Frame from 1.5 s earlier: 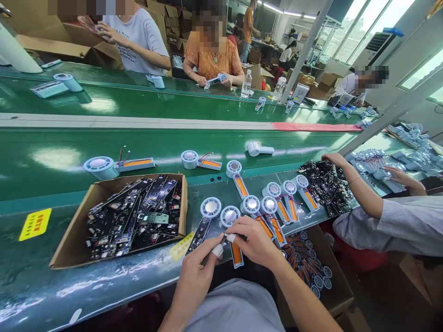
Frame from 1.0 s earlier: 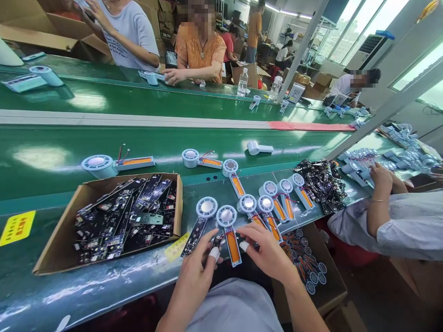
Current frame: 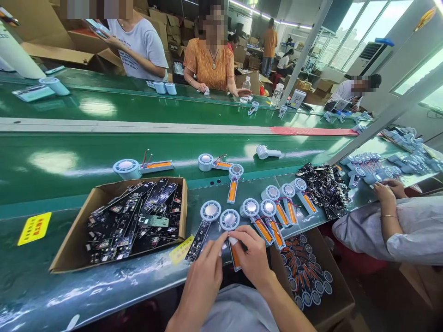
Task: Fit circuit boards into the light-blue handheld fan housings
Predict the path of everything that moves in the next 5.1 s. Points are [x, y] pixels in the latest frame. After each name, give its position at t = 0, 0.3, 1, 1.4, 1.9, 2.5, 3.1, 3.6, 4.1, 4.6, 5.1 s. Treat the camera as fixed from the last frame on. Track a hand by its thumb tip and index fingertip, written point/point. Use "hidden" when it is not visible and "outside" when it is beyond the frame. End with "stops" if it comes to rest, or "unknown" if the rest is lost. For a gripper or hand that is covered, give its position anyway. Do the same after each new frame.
light-blue fan housing with orange battery: [232, 233] [231, 233] [232, 234] [231, 237] [231, 237] [231, 237] [235, 244] [224, 229] [228, 233] stops
narrow black circuit board: [216, 246] [216, 246] hidden hidden [214, 245] [210, 248] [249, 271] [252, 238] [241, 261] [242, 252] [240, 244]
left hand: [215, 252]/[227, 234] [215, 251]/[219, 235] [217, 251]/[225, 238] [216, 246]/[226, 240] [217, 245]/[224, 240] [219, 250]/[225, 239] [238, 246]/[237, 242] [229, 236]/[224, 224] [232, 241]/[229, 226] [231, 243]/[229, 225] [230, 233]/[229, 226]
right hand: [236, 238]/[226, 235] [236, 237]/[223, 233] [231, 234]/[222, 235] [229, 234]/[220, 236] [227, 237]/[220, 238] [231, 238]/[226, 231] [234, 255]/[232, 251] [251, 240]/[246, 225] [232, 271]/[243, 273] [236, 237]/[241, 261] [238, 252]/[234, 234]

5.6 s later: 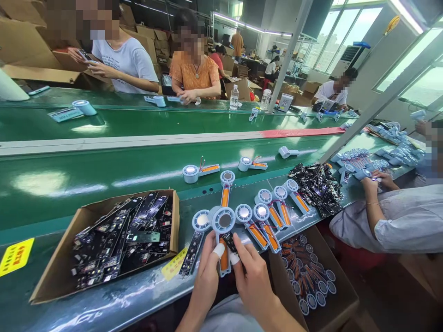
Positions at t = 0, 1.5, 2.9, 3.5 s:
light-blue fan housing with orange battery: [223, 236] [230, 237] [236, 242] [234, 239]
narrow black circuit board: [232, 246] [234, 247] [241, 252] [238, 251]
left hand: [220, 243]/[221, 229] [203, 264]/[203, 251] [211, 266]/[207, 247] [209, 260]/[204, 245]
right hand: [237, 258]/[230, 235] [235, 260]/[231, 252] [237, 260]/[233, 246] [235, 259]/[231, 246]

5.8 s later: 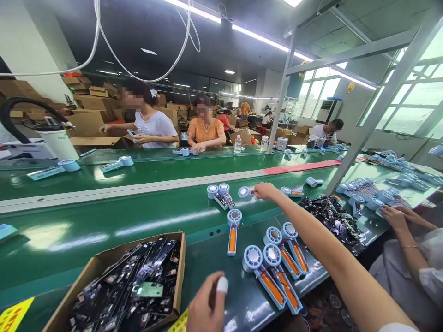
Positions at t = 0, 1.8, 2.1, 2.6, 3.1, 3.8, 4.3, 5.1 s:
light-blue fan housing with orange battery: [233, 229] [233, 229] [220, 290] [223, 291] [214, 314] [219, 314] [218, 311] [216, 311]
light-blue fan housing with orange battery: [251, 192] [241, 274] [238, 271] stops
narrow black circuit board: hidden [122, 248] [167, 306] outside outside outside [203, 329] outside
left hand: [223, 272]/[225, 266] [115, 255]/[110, 253] [151, 305]/[152, 296] [199, 328]/[206, 319] [203, 330]/outside outside outside [204, 322]/[207, 328]
right hand: [254, 198]/[256, 194] [254, 295]/[244, 281] [227, 287]/[224, 293] [231, 302]/[217, 305] [214, 325]/[205, 330] [221, 319]/[208, 323] [221, 319]/[213, 328] [219, 320]/[209, 324]

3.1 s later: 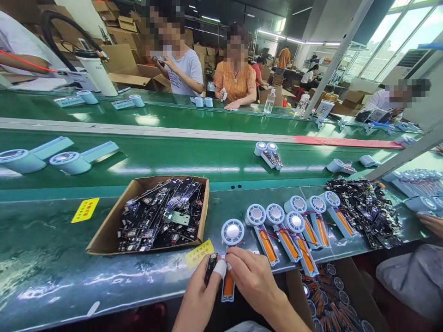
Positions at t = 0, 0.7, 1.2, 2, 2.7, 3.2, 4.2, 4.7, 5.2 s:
narrow black circuit board: [211, 267] [211, 265] [221, 261] [210, 263] [211, 256] [206, 263] [216, 260] stops
left hand: [221, 261]/[220, 262] [218, 265]/[219, 263] [223, 265]/[227, 278] [223, 257]/[224, 261] [226, 253]/[218, 266] [216, 260]/[216, 262] [211, 266]/[222, 267] [213, 263]/[217, 274] [210, 262]/[216, 272]
right hand: [232, 263]/[223, 262] [237, 259]/[226, 259] [237, 259]/[230, 263] [235, 259]/[227, 259] [229, 257]/[227, 265] [228, 254]/[227, 263] [223, 256]/[223, 258] stops

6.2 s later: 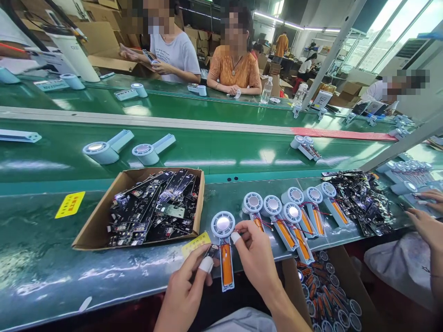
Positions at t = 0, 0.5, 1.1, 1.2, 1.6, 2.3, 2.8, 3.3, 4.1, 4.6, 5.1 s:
narrow black circuit board: [206, 255] [206, 258] [205, 258] [205, 258] [205, 263] [203, 261] [202, 256] [207, 257] [201, 266] [201, 272] [194, 270]
left hand: [207, 259]/[211, 246] [208, 265]/[214, 257] [209, 257]/[217, 254] [210, 257]/[217, 254] [208, 262]/[212, 246] [207, 258]/[217, 250] [201, 260]/[206, 240] [203, 267]/[216, 244] [201, 267]/[207, 252] [202, 272]/[210, 256] [203, 266]/[210, 255]
right hand: [238, 234]/[233, 231] [227, 248]/[209, 249] [220, 253]/[211, 258] [221, 250]/[214, 256] [225, 243]/[225, 254] [222, 245]/[216, 247] [234, 253]/[214, 252] [220, 244]/[217, 240] [224, 249]/[215, 254] [219, 249]/[213, 257] [218, 247]/[205, 249]

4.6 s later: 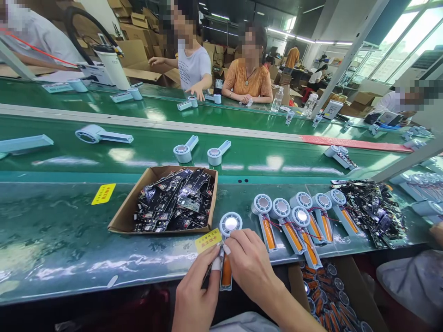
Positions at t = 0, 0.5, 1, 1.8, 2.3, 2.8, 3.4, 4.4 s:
light-blue fan housing with orange battery: [228, 245] [229, 245] [231, 241] [237, 246] [230, 237] [232, 240] [234, 237] [229, 240]
narrow black circuit board: [213, 264] [207, 262] [237, 280] [256, 272] [250, 239] [244, 259] [248, 255] [240, 255]
left hand: [214, 264]/[221, 250] [215, 258]/[221, 250] [215, 264]/[225, 245] [239, 245]/[242, 238] [232, 239]/[228, 229] [227, 239]/[228, 229] [238, 242]/[234, 228] [231, 233]/[231, 226]
right hand: [230, 244]/[224, 252] [229, 242]/[218, 243] [235, 249]/[228, 243] [251, 247]/[240, 256] [253, 243]/[244, 234] [230, 260]/[243, 281] [248, 231]/[244, 260] [251, 271]/[249, 247]

